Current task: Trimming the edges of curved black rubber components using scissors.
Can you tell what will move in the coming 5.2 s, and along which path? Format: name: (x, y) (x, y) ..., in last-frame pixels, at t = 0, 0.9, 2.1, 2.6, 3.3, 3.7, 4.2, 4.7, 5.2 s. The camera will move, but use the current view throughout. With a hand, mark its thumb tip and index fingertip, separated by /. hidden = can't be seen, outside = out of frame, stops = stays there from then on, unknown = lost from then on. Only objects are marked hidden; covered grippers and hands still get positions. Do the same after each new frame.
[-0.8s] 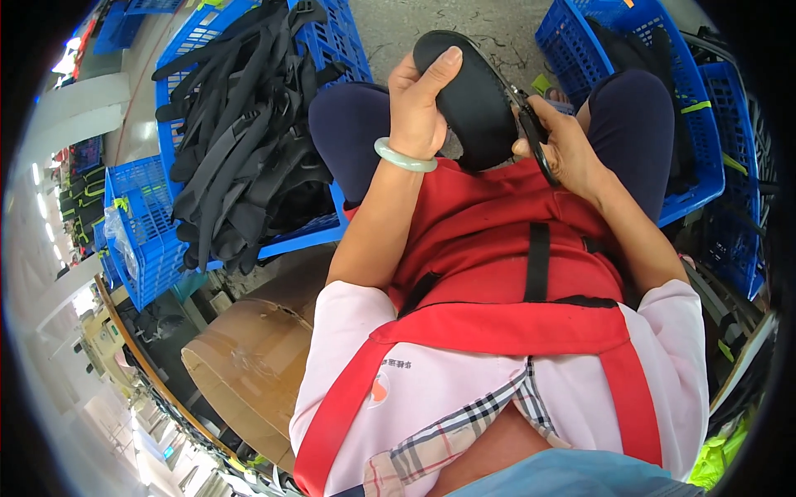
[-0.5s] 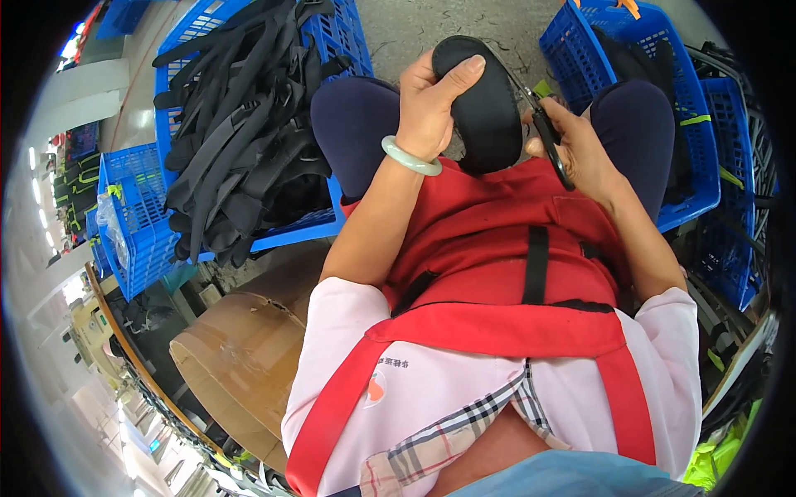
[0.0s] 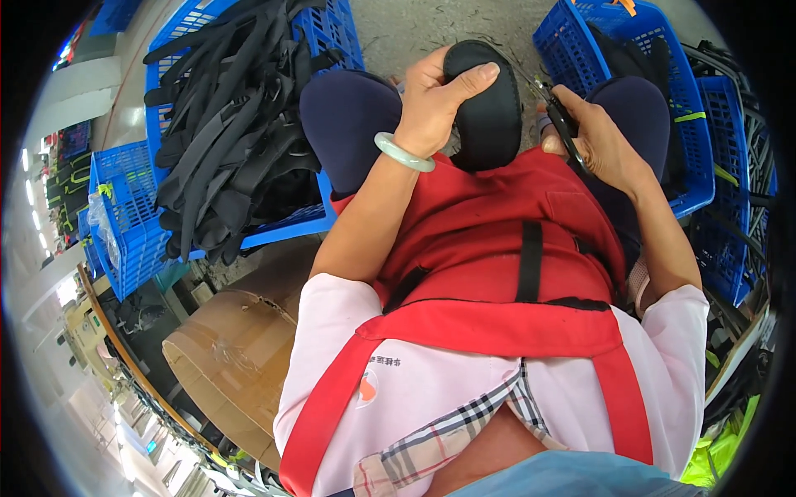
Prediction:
long black padded strap: (488, 109) (502, 59) (448, 77) (458, 74) (460, 78) (458, 73) (459, 77) (464, 83) (457, 80)
black-handled metal scissors: (553, 106) (651, 74) (601, 80) (515, 84) (506, 81) (510, 86) (512, 87) (511, 83) (496, 76)
left hand: (493, 72)/(492, 66) (405, 23)/(424, 15) (400, 39)/(406, 25) (448, 64)/(440, 42) (456, 69)/(446, 50) (442, 57)/(435, 43) (441, 54)/(433, 37) (451, 63)/(444, 45) (445, 61)/(436, 44)
right hand: (539, 141)/(559, 122) (606, 72)/(605, 76) (586, 95)/(577, 85) (526, 121)/(525, 89) (511, 115)/(520, 87) (513, 118)/(519, 92) (511, 123)/(519, 99) (507, 115)/(520, 96) (501, 117)/(512, 81)

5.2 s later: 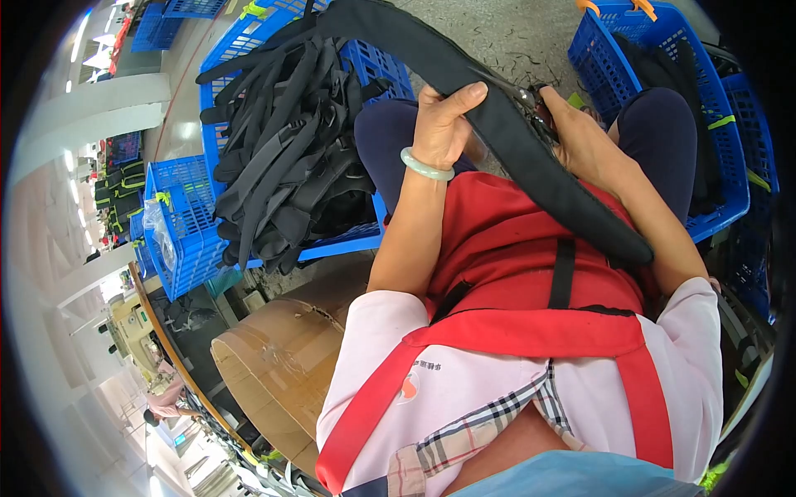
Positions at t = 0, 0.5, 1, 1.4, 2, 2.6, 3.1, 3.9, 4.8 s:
long black padded strap: (491, 109) (488, 111) (493, 112) (479, 108) (461, 102) (395, 69) (441, 88) (434, 92) (424, 93)
black-handled metal scissors: (529, 102) (533, 103) (533, 105) (524, 101) (513, 91) (468, 35) (488, 79) (483, 82) (476, 87)
left hand: (479, 92)/(470, 76) (478, 92)/(469, 78) (479, 91)/(469, 75) (458, 75)/(450, 62) (424, 55)/(421, 43) (385, 54)/(373, 50) (411, 64)/(406, 59) (401, 69)/(398, 63) (410, 73)/(399, 68)
right hand: (536, 141)/(543, 105) (543, 153)/(548, 110) (532, 140)/(541, 116) (526, 131)/(536, 105) (515, 118)/(522, 100) (482, 64)/(488, 34) (477, 116)/(497, 85) (475, 112)/(491, 94) (466, 117)/(484, 97)

